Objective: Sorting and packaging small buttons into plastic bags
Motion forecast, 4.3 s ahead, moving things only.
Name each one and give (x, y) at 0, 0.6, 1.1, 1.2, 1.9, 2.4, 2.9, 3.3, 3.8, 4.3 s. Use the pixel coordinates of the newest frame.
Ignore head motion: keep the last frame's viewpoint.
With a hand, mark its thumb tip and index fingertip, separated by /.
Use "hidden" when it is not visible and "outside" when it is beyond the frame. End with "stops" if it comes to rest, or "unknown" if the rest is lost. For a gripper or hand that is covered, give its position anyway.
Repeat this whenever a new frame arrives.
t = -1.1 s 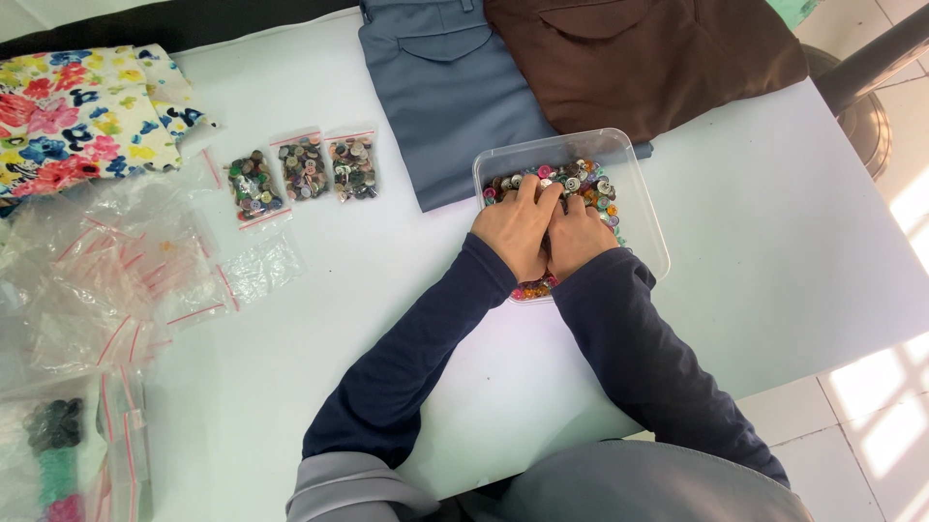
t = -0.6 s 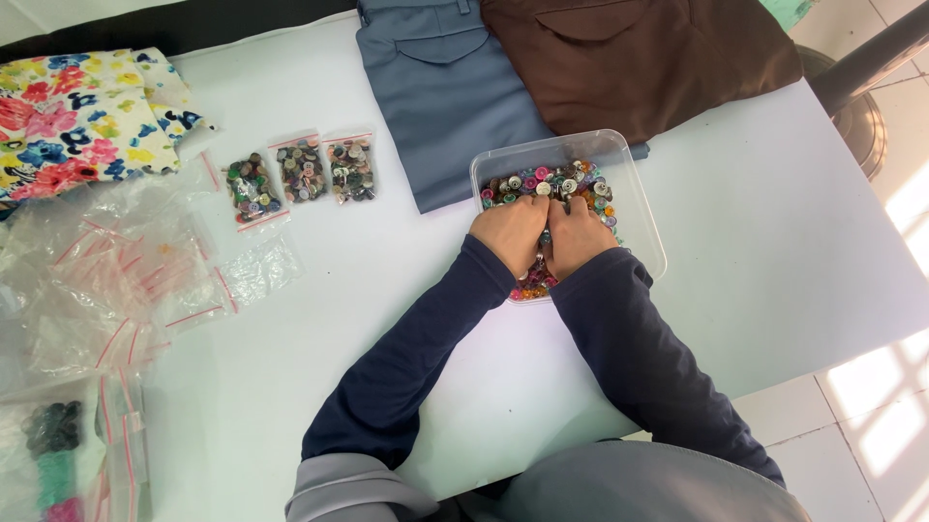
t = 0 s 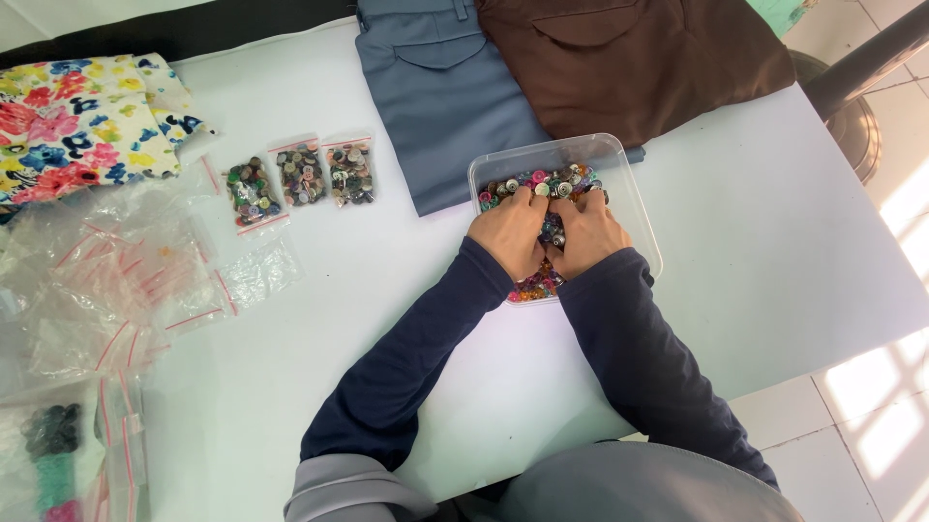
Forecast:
small purple button: hidden hidden hidden hidden (555, 209) (506, 229) (439, 255) (408, 278) hidden hidden
left hand: (533, 244)/(536, 210) (526, 227)/(526, 214) (543, 256)/(540, 214) (541, 254)/(538, 218) (536, 227)/(546, 198) (555, 221)/(556, 225) (414, 251)/(405, 248) (390, 288)/(389, 283) stops
right hand: (546, 251)/(554, 212) (552, 233)/(553, 220) (576, 222)/(563, 205) (556, 224)/(553, 203) (557, 216)/(555, 202) (565, 211)/(548, 206) (431, 270)/(426, 254) (403, 282)/(402, 271) (418, 269)/(420, 260) (417, 270)/(419, 263)

